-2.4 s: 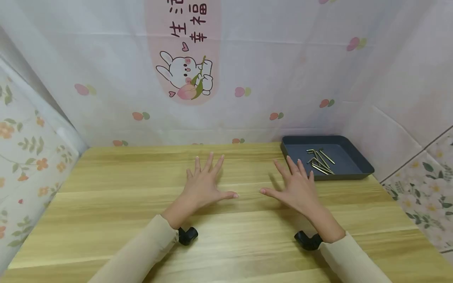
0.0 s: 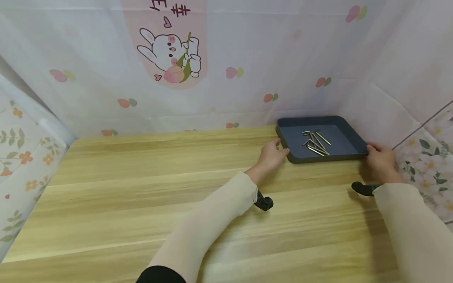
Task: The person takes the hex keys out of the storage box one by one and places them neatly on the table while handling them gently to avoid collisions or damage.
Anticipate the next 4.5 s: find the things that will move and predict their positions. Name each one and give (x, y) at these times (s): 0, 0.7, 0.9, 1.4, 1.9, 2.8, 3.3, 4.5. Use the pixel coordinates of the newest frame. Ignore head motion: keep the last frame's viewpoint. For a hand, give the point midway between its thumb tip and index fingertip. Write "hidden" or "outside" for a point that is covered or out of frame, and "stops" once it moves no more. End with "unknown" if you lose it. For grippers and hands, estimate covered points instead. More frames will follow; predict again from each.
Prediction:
dark blue-gray tray: (321, 139) (323, 138) (323, 139) (322, 139) (318, 143) (303, 148) (284, 150) (238, 153)
left hand: (287, 144) (292, 142) (291, 141) (288, 142) (283, 145) (264, 151) (247, 155) (196, 160)
right hand: (372, 142) (373, 142) (373, 143) (372, 145) (368, 149) (348, 155) (332, 157) (285, 158)

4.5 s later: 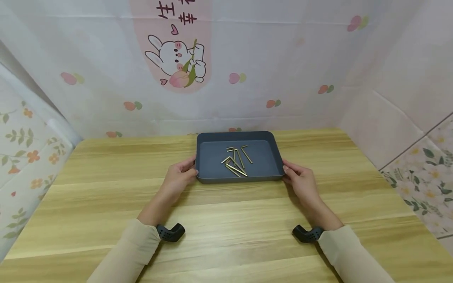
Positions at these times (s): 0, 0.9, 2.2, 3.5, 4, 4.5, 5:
dark blue-gray tray: (240, 156) (225, 162) stops
gold L-shaped hex key: (246, 153) (246, 153) (246, 153) (246, 153) (238, 165) (241, 160) (243, 160)
left hand: (198, 163) (181, 170) (187, 162) (232, 157) (236, 156) (240, 159) (239, 159)
right hand: (287, 163) (273, 170) (270, 155) stops

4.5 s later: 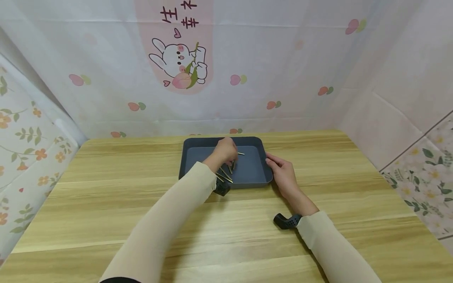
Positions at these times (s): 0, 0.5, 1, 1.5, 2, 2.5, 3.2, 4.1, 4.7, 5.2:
gold L-shaped hex key: (239, 154) (241, 155) (244, 157) (244, 157) (239, 157) (236, 155) (206, 149) (178, 154) (168, 162) (169, 164)
left hand: (240, 159) (239, 159) (241, 155) (242, 154) (243, 158) (241, 151) (210, 145) (182, 151) (171, 160) (172, 163)

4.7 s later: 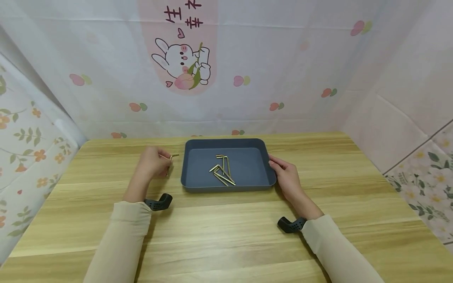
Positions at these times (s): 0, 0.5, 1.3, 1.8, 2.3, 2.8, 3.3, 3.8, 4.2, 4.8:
left hand: (173, 161) (174, 165) (174, 166) (173, 167) (171, 165) (174, 154) (200, 146) (215, 155) (220, 157) (227, 159)

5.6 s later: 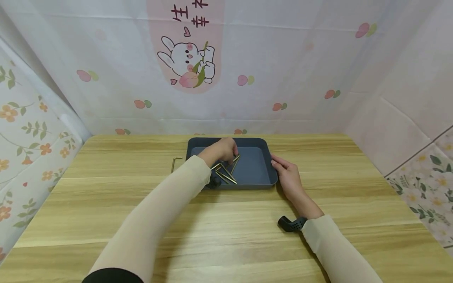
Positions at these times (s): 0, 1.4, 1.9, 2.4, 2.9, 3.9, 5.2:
gold L-shaped hex key: (236, 159) (235, 151) (232, 147) (225, 145) (205, 139) (175, 144) (170, 156)
left hand: (237, 160) (236, 152) (238, 140) (229, 142) (208, 135) (178, 139) (174, 157)

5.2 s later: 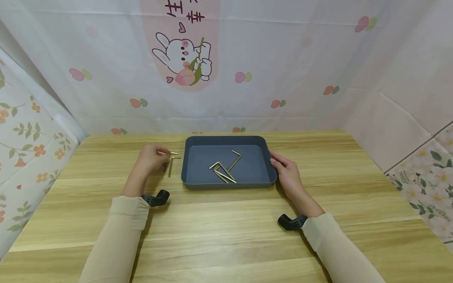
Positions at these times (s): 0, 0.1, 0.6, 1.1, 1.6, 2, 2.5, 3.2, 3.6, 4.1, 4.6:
gold L-shaped hex key: (168, 156) (168, 156) (170, 162) (170, 160) (170, 162) stops
left hand: (171, 156) (171, 156) (173, 158) (174, 157) (175, 158) (175, 158) (174, 157) (188, 146) (205, 149) (222, 152) (233, 153)

